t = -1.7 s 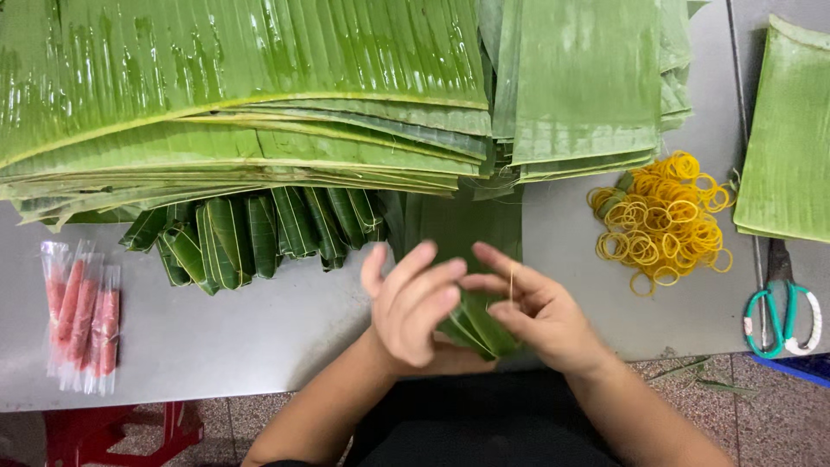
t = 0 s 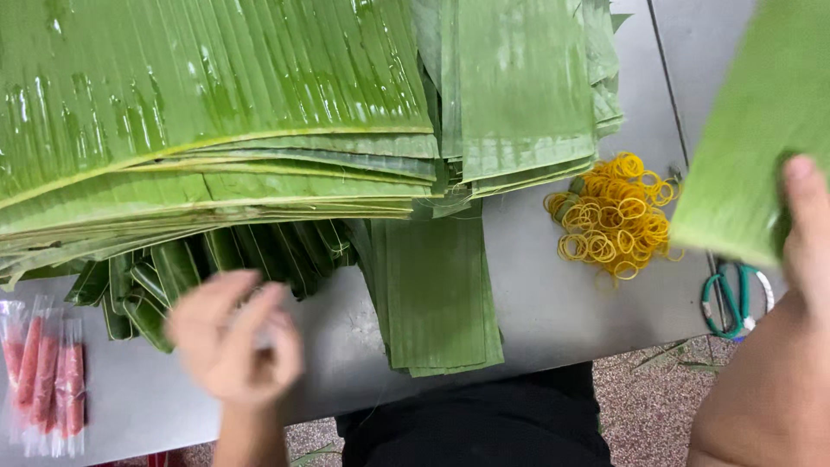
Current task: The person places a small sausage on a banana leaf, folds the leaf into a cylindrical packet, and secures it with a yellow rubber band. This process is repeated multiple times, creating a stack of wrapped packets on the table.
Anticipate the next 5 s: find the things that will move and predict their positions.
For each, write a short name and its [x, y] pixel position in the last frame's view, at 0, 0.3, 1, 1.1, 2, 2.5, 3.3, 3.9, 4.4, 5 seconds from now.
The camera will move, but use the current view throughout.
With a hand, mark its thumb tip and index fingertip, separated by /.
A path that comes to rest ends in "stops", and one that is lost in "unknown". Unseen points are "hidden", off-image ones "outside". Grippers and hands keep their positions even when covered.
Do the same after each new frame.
light green banana leaf piece: [765, 136] [469, 196] [165, 251] [387, 226] [516, 305] [434, 322] [440, 278] [437, 268] stops
narrow banana leaf strip: hidden hidden [704, 339] [638, 324] hidden hidden hidden hidden hidden hidden
small pink sausage in plastic: [29, 367] [29, 367] [29, 367] [29, 367] [29, 367] [29, 367] [29, 367] [28, 343] [29, 339] [352, 320]
left hand: [280, 305]/[276, 281] [467, 292]/[476, 263] [292, 272]/[301, 252] [404, 279]/[409, 272] [463, 350]/[483, 327] [444, 299]/[465, 289] [61, 367]/[33, 361] [18, 361]/[9, 364] [29, 340]/[17, 348] [320, 328]/[326, 305]
right hand: [806, 169]/[820, 156] [526, 292]/[519, 255] [767, 289]/[712, 297] [604, 331]/[604, 316] [576, 249]/[569, 229] [460, 387]/[447, 328] [450, 326]/[425, 309] [443, 331]/[420, 308] [444, 334]/[421, 310] [445, 334]/[428, 291]

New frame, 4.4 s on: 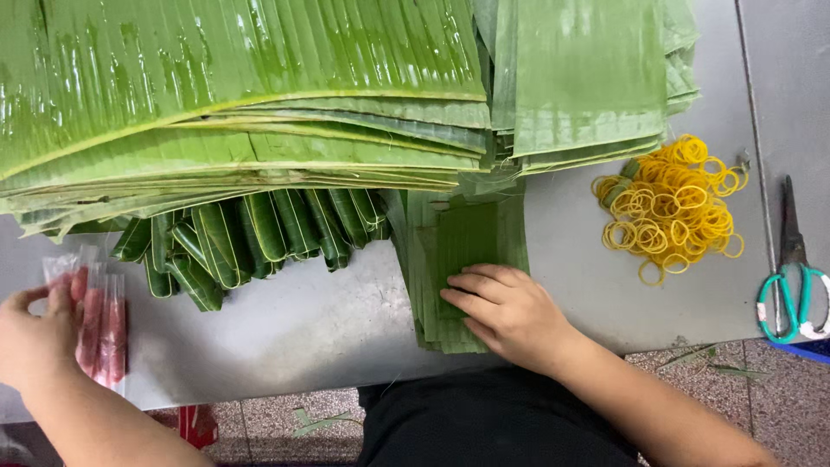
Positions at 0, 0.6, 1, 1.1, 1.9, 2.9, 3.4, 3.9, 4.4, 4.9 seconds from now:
light green banana leaf piece: [468, 253] [471, 255] [471, 249] [471, 249] [475, 250] [468, 239] [456, 278] hidden hidden hidden
small pink sausage in plastic: [60, 293] [388, 300] [455, 282] [458, 283] [468, 278] hidden hidden hidden hidden hidden
banana leaf packet: hidden hidden hidden hidden [470, 317] [470, 317] [463, 291] [465, 271] [470, 261] [471, 241]
left hand: [60, 293]/[48, 301] [345, 305]/[353, 282] [419, 286]/[423, 266] [417, 283]/[418, 265] [453, 316]/[449, 277] [453, 248]/[458, 222] [455, 346]/[464, 320] [468, 254]/[465, 242] [465, 273]/[457, 253] [454, 262]/[461, 239]
right hand: [468, 320]/[447, 294] [473, 320]/[457, 275] [500, 297]/[488, 284] [505, 301]/[492, 286] [488, 311]/[493, 280] [487, 261]/[477, 233] [484, 296]/[476, 263] [491, 281]/[489, 250] [485, 276]/[478, 247] [479, 258]/[476, 223]

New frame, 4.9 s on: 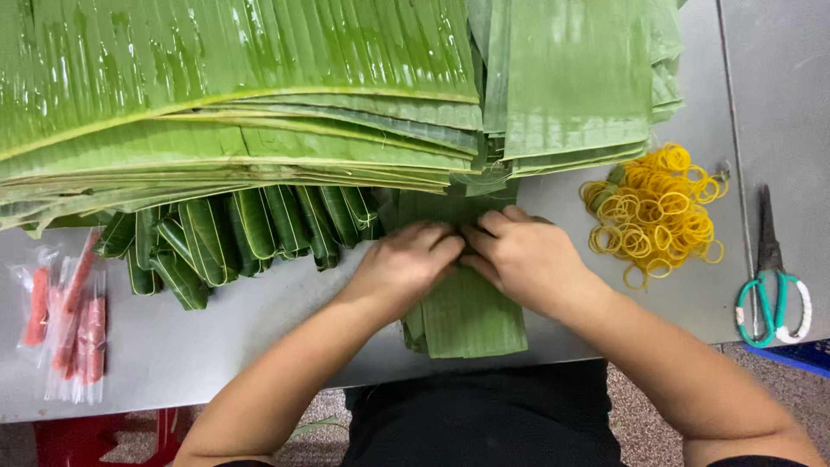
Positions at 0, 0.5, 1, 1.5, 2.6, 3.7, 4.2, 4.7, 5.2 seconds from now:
banana leaf packet: [462, 244] [457, 222] [473, 276] [462, 273] [512, 308] [557, 314] [555, 320] [546, 312] [483, 329]
yellow rubber band: hidden hidden hidden hidden hidden hidden hidden [597, 261] [510, 284]
left hand: [446, 267]/[453, 244] [451, 240]/[450, 185] [483, 296]/[487, 248] [489, 295]/[475, 250] [503, 345]/[504, 267] [505, 352]/[534, 286] [519, 374]/[504, 272] [516, 378]/[511, 262] [459, 405]/[481, 261]
right hand: [470, 263]/[468, 228] [468, 240]/[464, 201] [505, 278]/[519, 224] [501, 304]/[507, 254] [503, 361]/[491, 298] [540, 295]/[526, 286] [671, 211]/[684, 205] [618, 261]/[622, 255] [532, 284]/[517, 285]

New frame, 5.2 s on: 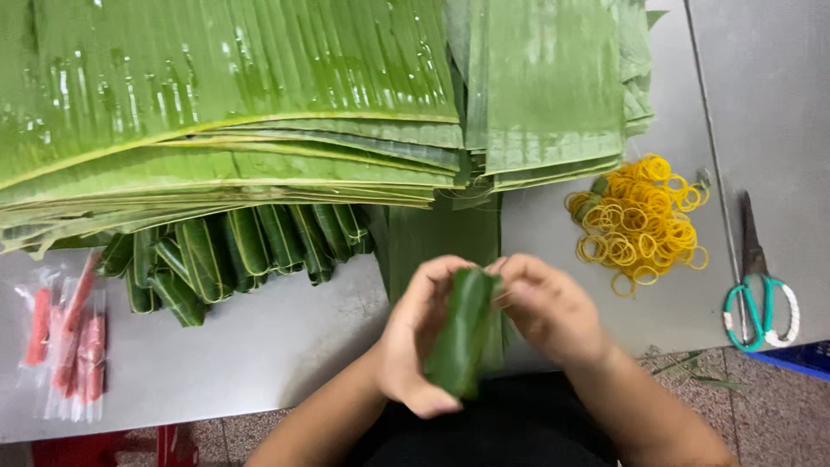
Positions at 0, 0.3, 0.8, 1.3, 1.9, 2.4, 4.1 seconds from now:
banana leaf packet: [463, 331] [439, 274] [357, 257] [454, 290] [407, 383] [217, 262] hidden
yellow rubber band: [498, 288] [459, 330] [430, 328] [473, 299] [422, 336] hidden hidden
large glossy banana leaf: [223, 67] [223, 67] [223, 67] [223, 67] [223, 67] [211, 79] [331, 34]
left hand: [448, 407]/[468, 266] [459, 326]/[409, 220] [391, 313]/[352, 220] [474, 344]/[420, 242] [391, 432]/[401, 308] [243, 311]/[217, 249] [194, 247]/[224, 180]
right hand: [519, 287]/[505, 289] [487, 367]/[485, 360] [509, 425]/[481, 411] [477, 331]/[441, 309] [454, 311]/[444, 319] [406, 153]/[400, 75] [387, 9]/[408, 19]

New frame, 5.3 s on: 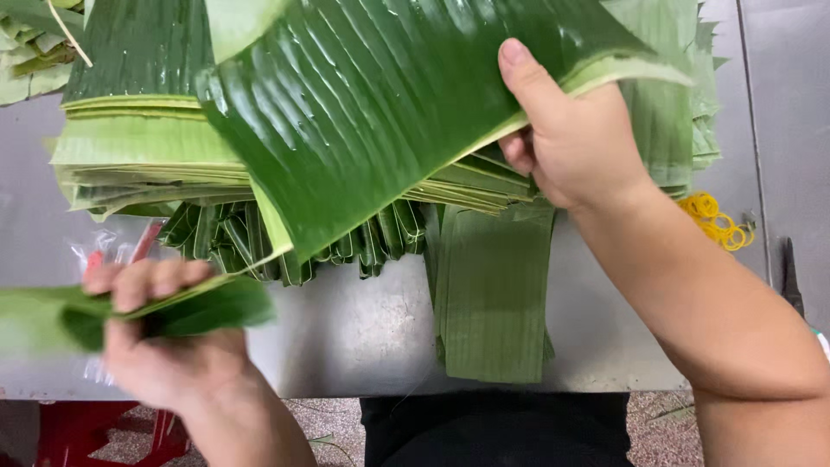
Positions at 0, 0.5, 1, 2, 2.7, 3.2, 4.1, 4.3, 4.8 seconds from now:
small pink sausage in plastic: [149, 320] [149, 320] [149, 320] [155, 283] [137, 311] [504, 299] [502, 298] hidden hidden
large glossy banana leaf: [402, 104] [343, 95] stops
glossy green banana leaf piece: [143, 314] [184, 420] [471, 328] [498, 304] [486, 304] [491, 326] [496, 327] [499, 293] [485, 269]
left hand: [119, 309]/[104, 310] [273, 348]/[265, 326] [436, 256]/[476, 262] [161, 301]/[153, 289] [148, 305]/[133, 315] [466, 290]/[478, 279] [485, 334]/[484, 307] [486, 304]/[489, 287] [478, 279]/[473, 262]
right hand: [513, 43]/[506, 54] [404, 159]/[344, 168] [504, 394]/[469, 314] [501, 333]/[478, 308] [475, 344]/[471, 310] [534, 325]/[519, 316] [514, 339]/[513, 309] [510, 305]/[510, 284] [513, 295]/[501, 272]

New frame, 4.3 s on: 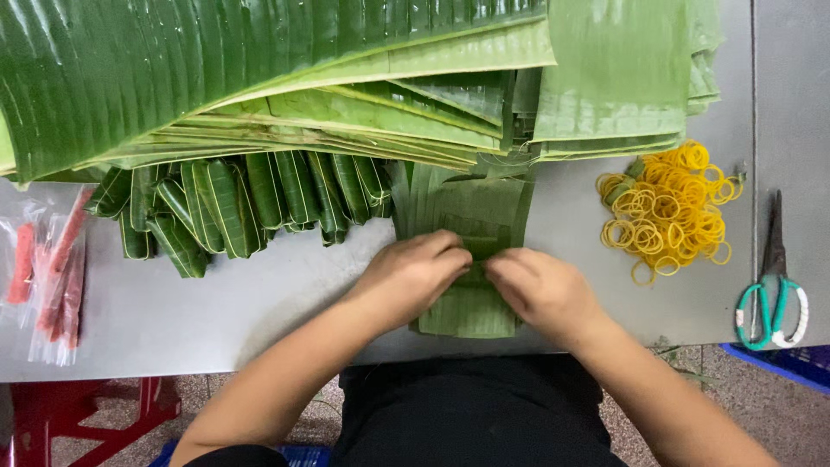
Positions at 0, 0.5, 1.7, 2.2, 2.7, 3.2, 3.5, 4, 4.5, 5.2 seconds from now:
glossy green banana leaf piece: [477, 270] [462, 245] hidden hidden hidden hidden hidden hidden hidden hidden
banana leaf packet: [469, 301] [469, 301] [471, 277] [467, 259] [471, 231] [460, 217] [470, 203] [505, 261] stops
left hand: [463, 282]/[466, 264] [454, 256]/[449, 237] [459, 284]/[463, 263] [456, 268]/[453, 249] [464, 242]/[459, 221] [451, 244]/[451, 207] [442, 230]/[455, 186] [505, 273]/[519, 218] [496, 263]/[497, 228] [507, 304]/[500, 213]
right hand: [489, 282]/[488, 260] [491, 272]/[478, 248] [479, 303]/[478, 269] [478, 275]/[480, 250] [482, 250]/[482, 222] [483, 252]/[473, 212] [470, 232]/[474, 187] [528, 253]/[521, 197] [490, 313]/[486, 234] [504, 303]/[500, 230]

